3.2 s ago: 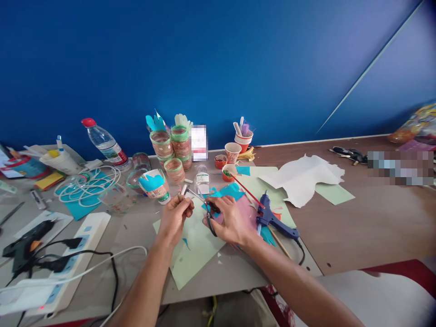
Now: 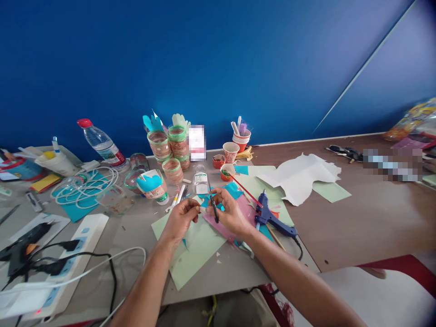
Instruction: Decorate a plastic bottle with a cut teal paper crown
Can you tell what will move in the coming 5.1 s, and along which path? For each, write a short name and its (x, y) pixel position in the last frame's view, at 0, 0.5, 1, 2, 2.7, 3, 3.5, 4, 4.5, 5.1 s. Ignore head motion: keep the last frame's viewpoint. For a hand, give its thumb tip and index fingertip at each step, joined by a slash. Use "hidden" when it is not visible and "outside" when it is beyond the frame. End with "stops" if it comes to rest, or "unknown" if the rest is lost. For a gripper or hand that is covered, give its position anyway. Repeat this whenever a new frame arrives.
black-handled scissors: (213, 204) (202, 211) (202, 211) (203, 214) (210, 209) (206, 214) (201, 213) (201, 213) stops
small teal paper piece: (200, 203) (191, 202) stops
left hand: (202, 207)/(199, 207) (191, 198)/(189, 202) (193, 199)/(190, 203) (193, 199)/(190, 203) (192, 199)/(188, 200) (192, 199)/(188, 200) (194, 201)/(190, 203) stops
right hand: (208, 207)/(210, 194) (202, 222)/(199, 208) (202, 222)/(199, 210) (198, 222)/(198, 216) (206, 211)/(203, 206) (204, 218)/(200, 211) (203, 224)/(200, 216) (201, 223)/(200, 218) (199, 224)/(200, 217) (199, 224)/(202, 224)

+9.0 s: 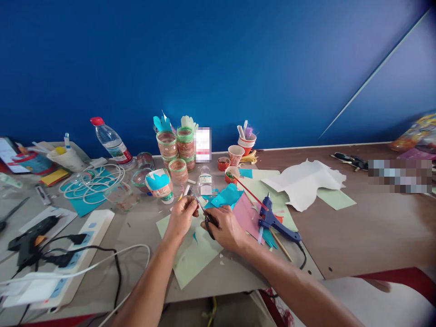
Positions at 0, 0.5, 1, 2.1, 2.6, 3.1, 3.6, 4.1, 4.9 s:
black-handled scissors: (206, 216) (207, 218) (213, 213) (207, 214) (209, 218) (209, 207) (209, 215) (209, 223) (209, 223)
right hand: (204, 222)/(203, 218) (206, 224)/(208, 227) (210, 216)/(207, 214) (205, 224)/(206, 220) (206, 222)/(209, 224) (215, 218)/(215, 206) (214, 220)/(213, 209) (213, 218)/(213, 216) (214, 219)/(213, 219)

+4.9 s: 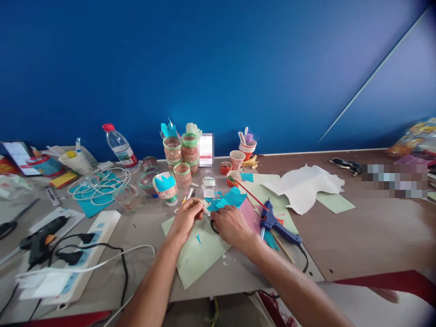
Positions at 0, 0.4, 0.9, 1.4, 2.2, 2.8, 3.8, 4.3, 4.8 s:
left hand: (205, 204)/(202, 208) (205, 204)/(204, 208) (204, 204)/(201, 208) (204, 206)/(202, 210) (203, 203)/(203, 205) (204, 204)/(202, 206) (164, 204)/(171, 205) unknown
right hand: (216, 221)/(216, 221) (217, 221)/(215, 222) (217, 207)/(211, 204) (210, 203)/(201, 201) (208, 202)/(205, 205) (210, 205)/(209, 208) (211, 202)/(212, 207) (213, 201)/(214, 205) (216, 201)/(216, 205)

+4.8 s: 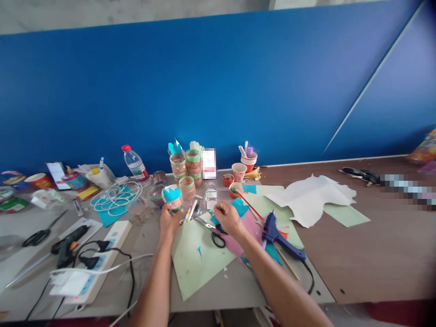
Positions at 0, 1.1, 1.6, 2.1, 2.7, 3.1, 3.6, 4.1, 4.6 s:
blue hot glue gun: (275, 234) (275, 234) (275, 234) (275, 234) (275, 234) (276, 233) (310, 256) (236, 230) (213, 216)
right hand: (217, 212)/(217, 216) (207, 235)/(205, 238) (208, 225)/(205, 227) (216, 221)/(210, 223) (286, 240)/(281, 231) (285, 245)/(279, 229) (304, 276)/(293, 258) (225, 245)/(222, 236) (208, 227)/(208, 226)

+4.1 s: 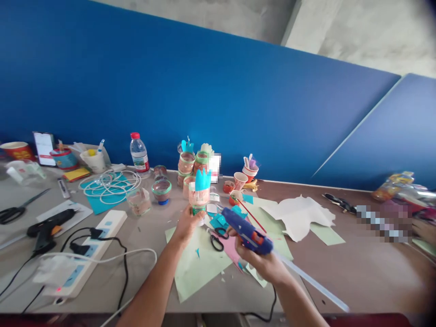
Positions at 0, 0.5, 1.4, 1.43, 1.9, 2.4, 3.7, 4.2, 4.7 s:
blue hot glue gun: (248, 233) (222, 217) (224, 216) (224, 216) (225, 216) (229, 213) (220, 219) (220, 219) (224, 218)
right hand: (237, 246)/(232, 238) (217, 227)/(217, 227) (218, 224)/(224, 228) (218, 223)/(224, 228) (218, 224)/(224, 229) (221, 222)/(220, 221) (217, 226)/(218, 228) stops

